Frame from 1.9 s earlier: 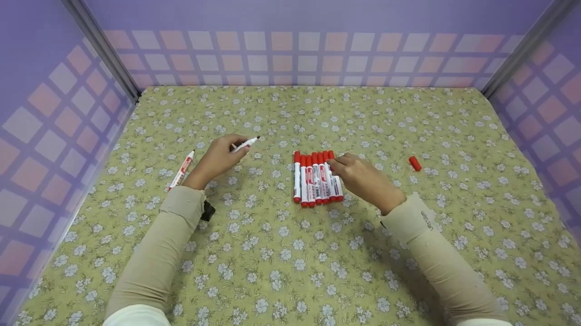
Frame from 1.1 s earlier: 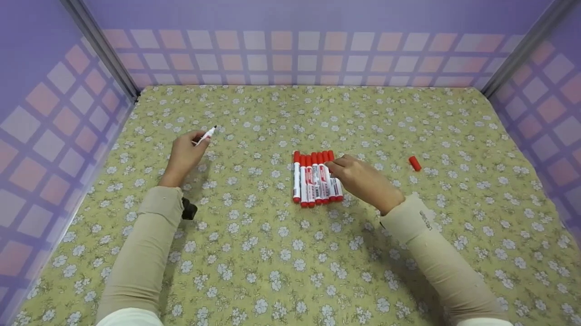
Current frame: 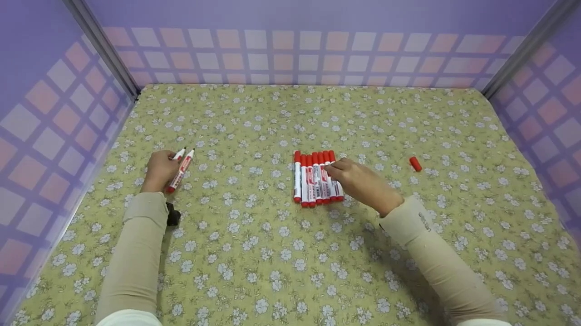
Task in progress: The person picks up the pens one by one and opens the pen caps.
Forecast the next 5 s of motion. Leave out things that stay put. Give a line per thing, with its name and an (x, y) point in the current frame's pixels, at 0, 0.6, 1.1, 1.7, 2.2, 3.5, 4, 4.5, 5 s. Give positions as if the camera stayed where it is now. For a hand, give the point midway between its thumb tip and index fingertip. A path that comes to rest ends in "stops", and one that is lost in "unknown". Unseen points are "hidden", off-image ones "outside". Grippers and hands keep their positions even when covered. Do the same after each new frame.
white marker pen with red end: (175, 158) (176, 160) (178, 157) (173, 165) (169, 172) stops
red pen cap: hidden hidden hidden hidden (356, 162) (393, 152) (408, 152) (420, 155) (423, 160)
left hand: (177, 156) (175, 157) (175, 153) (188, 144) (218, 147) (279, 165) (291, 166) (294, 167) (295, 169)
right hand: (328, 172) (327, 173) (328, 172) (339, 164) (351, 160) (386, 150) (402, 150) (414, 150) (419, 156)

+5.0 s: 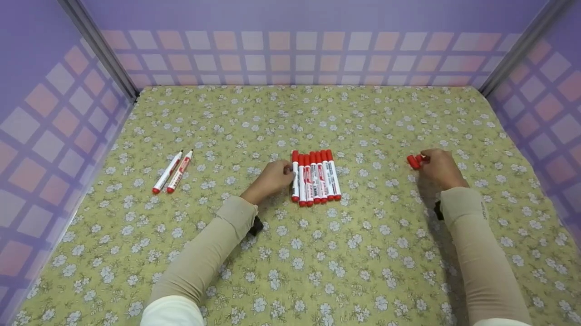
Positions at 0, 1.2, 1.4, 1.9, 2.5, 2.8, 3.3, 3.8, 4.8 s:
white marker pen with red end: (295, 178) (295, 179) (294, 178) (291, 178) (284, 172) (285, 160) (286, 154) (295, 162) (307, 169)
red pen cap: (295, 156) (294, 156) (294, 156) (294, 157) (294, 153) (299, 148) (305, 146) (318, 159) (323, 169)
left hand: (293, 169) (295, 169) (295, 170) (294, 172) (288, 164) (288, 156) (292, 151) (303, 158) (314, 167)
right hand: (416, 155) (416, 152) (416, 151) (412, 149) (398, 145) (385, 145) (363, 149) (337, 157) (316, 166)

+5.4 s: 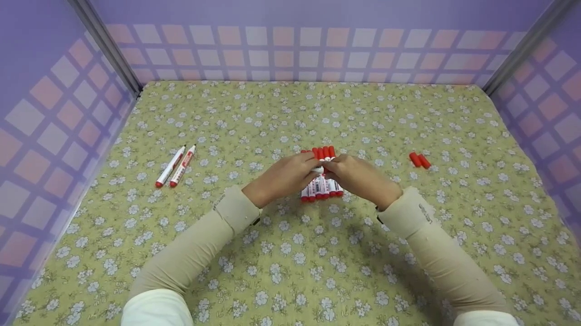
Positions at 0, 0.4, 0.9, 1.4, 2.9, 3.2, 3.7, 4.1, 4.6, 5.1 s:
white marker pen with red end: (316, 169) (315, 171) (314, 171) (311, 170) (246, 148) (225, 143) (199, 141) (180, 142) (167, 150) (169, 155)
left hand: (318, 167) (318, 169) (317, 171) (313, 169) (253, 145) (231, 139) (203, 138) (182, 139) (167, 147) (166, 152)
right hand: (320, 169) (323, 170) (321, 167) (325, 169) (329, 170) stops

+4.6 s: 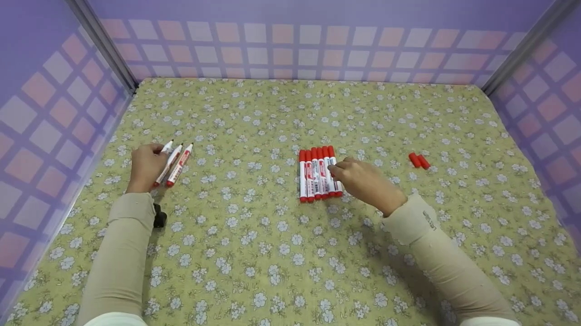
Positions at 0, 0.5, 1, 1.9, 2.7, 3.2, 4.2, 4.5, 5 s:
white marker pen with red end: (164, 150) (165, 155) (166, 155) (159, 170) stops
red pen cap: hidden hidden hidden (354, 159) (383, 150) (405, 147) (431, 158) (432, 162) (433, 162)
left hand: (164, 145) (162, 151) (162, 152) (191, 142) (239, 153) (264, 160) (291, 165) (293, 164) (296, 164)
right hand: (329, 173) (330, 174) (331, 174) (349, 156) (377, 147) (398, 145) (426, 154) stops

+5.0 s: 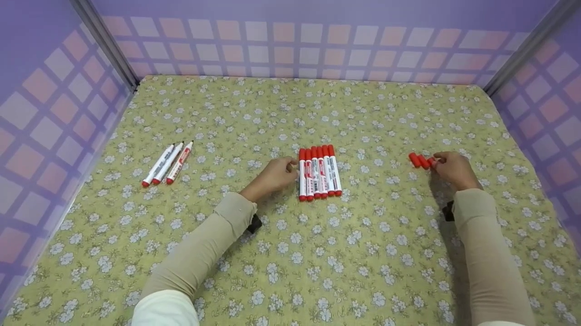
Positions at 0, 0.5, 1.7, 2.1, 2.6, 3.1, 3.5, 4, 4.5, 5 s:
white marker pen with red end: (302, 177) (302, 177) (299, 174) (297, 174) (293, 169) (300, 155) (300, 156) (310, 162) stops
red pen cap: (302, 154) (302, 154) (302, 153) (301, 152) (304, 145) (314, 146) (316, 148) (326, 160) stops
left hand: (296, 163) (299, 165) (305, 166) (301, 164) (298, 154) (304, 149) (307, 149) (315, 156) (317, 159) (318, 160)
right hand: (428, 155) (430, 150) (409, 147) (403, 147) (391, 146) (377, 145) (360, 146) (338, 152) (327, 160) (319, 165)

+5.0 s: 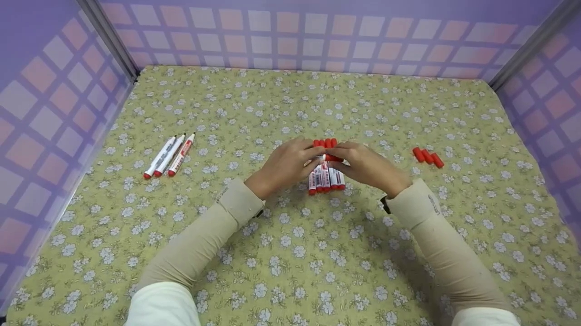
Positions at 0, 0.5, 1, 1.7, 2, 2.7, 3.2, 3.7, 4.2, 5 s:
white marker pen with red end: (318, 158) (319, 160) (320, 160) (320, 158) (319, 159) (305, 156) (287, 149) (263, 143) (231, 138) (205, 141)
left hand: (322, 154) (320, 155) (321, 156) (320, 157) (320, 158) (309, 154) (289, 147) (267, 140) (235, 134) (205, 137)
right hand: (323, 158) (322, 161) (324, 158) (327, 157) (325, 159) (331, 158) (332, 160) stops

